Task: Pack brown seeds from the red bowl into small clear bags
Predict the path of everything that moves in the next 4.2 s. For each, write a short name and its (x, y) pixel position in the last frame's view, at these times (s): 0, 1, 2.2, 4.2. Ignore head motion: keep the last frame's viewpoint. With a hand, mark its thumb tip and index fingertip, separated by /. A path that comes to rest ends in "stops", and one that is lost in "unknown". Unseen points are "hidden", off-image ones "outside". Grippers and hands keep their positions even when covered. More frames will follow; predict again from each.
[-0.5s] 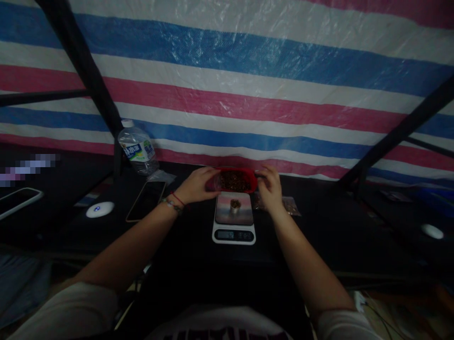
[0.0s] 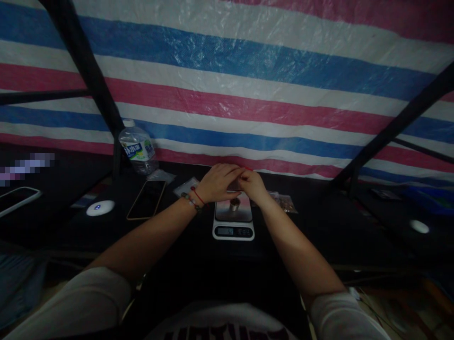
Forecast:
small clear plastic cup: (235, 205) (234, 200) (229, 180) (233, 197)
right hand: (238, 181)/(237, 185) (236, 207)/(232, 197) (231, 186)/(223, 175) (217, 180)/(215, 177)

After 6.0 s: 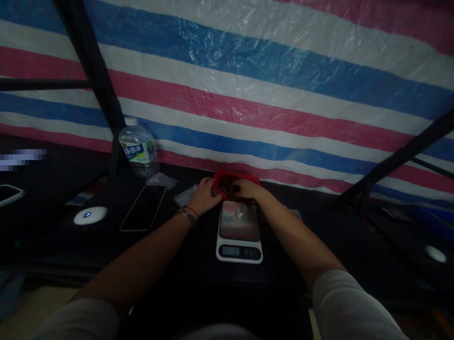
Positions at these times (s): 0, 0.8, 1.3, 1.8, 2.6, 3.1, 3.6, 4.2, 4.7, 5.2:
small clear plastic cup: (240, 210) (240, 210) (241, 202) (231, 186) (231, 187) (230, 184) (230, 186) (231, 186) (230, 186) (230, 182)
small clear zip bag: (215, 190) (214, 204) (213, 213) stops
left hand: (222, 194)/(220, 181) (223, 210)/(228, 194) (243, 207)/(244, 204) (233, 193)/(233, 185) (236, 193)/(238, 184) (234, 189)/(236, 181) (233, 191)/(234, 188) (236, 192)/(236, 182) (238, 192)/(236, 188) (234, 187)/(236, 179)
right hand: (235, 193)/(230, 190) (234, 194)/(229, 187) (233, 193)/(229, 191) (239, 186)/(234, 185) (234, 184)/(233, 183) (239, 197)/(235, 194) (236, 195)/(235, 195) (235, 183)/(230, 180) (235, 186)/(230, 183) (236, 191)/(232, 189)

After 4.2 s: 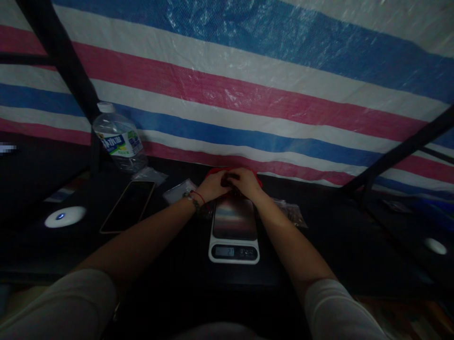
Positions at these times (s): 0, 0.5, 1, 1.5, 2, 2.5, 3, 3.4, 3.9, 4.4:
right hand: (230, 178)/(225, 174) (230, 181)/(224, 178) (231, 186)/(227, 184) (230, 191)/(226, 186) (231, 190)/(228, 189) (235, 177)/(231, 177) (230, 179)/(228, 178) (230, 174)/(227, 176) (233, 177)/(227, 175) (235, 175)/(229, 173)

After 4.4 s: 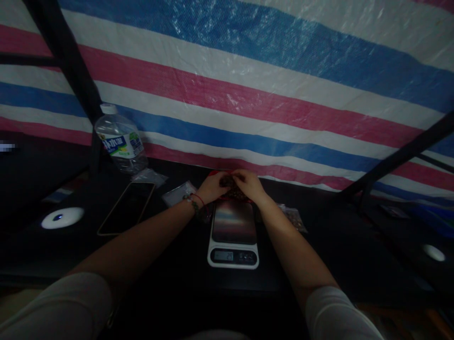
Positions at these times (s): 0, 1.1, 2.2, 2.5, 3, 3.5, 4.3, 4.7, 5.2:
small clear plastic cup: (226, 181) (227, 182) (230, 184) (239, 206) (242, 218) stops
small clear zip bag: (205, 214) (205, 214) (205, 214) (205, 214) (205, 214) (213, 203) (225, 186) (223, 188) (222, 189)
left hand: (228, 189)/(230, 176) (231, 189)/(233, 172) (235, 192)/(237, 175) (241, 217)/(254, 199) (217, 215)/(222, 210) unknown
right hand: (235, 178)/(229, 176) (235, 178)/(232, 179) (244, 172)/(238, 173) (244, 171)/(239, 172) (242, 172)/(238, 175) (242, 173)/(238, 176) (231, 184)/(227, 190) (226, 190)/(223, 189) (244, 227)/(239, 207)

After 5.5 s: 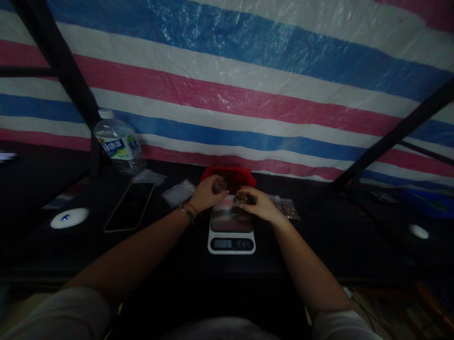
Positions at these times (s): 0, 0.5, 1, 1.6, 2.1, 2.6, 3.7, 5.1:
small clear plastic cup: (240, 199) (237, 193) (238, 191) (239, 189) (242, 193) (234, 190) (232, 214) (232, 214)
small clear zip bag: (219, 186) (227, 195) (226, 195) (224, 192) (212, 192) (223, 194) hidden (233, 171)
left hand: (227, 192)/(224, 183) (237, 204)/(235, 189) (238, 203)/(236, 185) (235, 198)/(233, 182) (217, 179)/(223, 175) (234, 202)/(235, 184) unknown
right hand: (240, 206)/(236, 194) (238, 200)/(240, 187) (241, 198)/(240, 183) (242, 198)/(242, 180) (242, 200)/(238, 184) (236, 196)/(231, 186) (233, 181)/(229, 175) (245, 161)/(244, 164)

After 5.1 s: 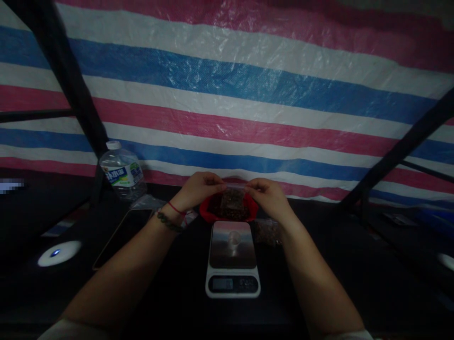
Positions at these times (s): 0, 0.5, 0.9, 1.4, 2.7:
small clear zip bag: (233, 199) (231, 200) (232, 204) (231, 210) (316, 227)
left hand: (228, 187)/(224, 188) (230, 188)/(227, 189) (234, 193)/(231, 194) (234, 199)/(234, 200) (235, 194)/(240, 192)
right hand: (245, 188)/(244, 191) (241, 190)/(240, 193) (238, 193)/(237, 194) (235, 197)/(234, 198) (319, 216)/(317, 218)

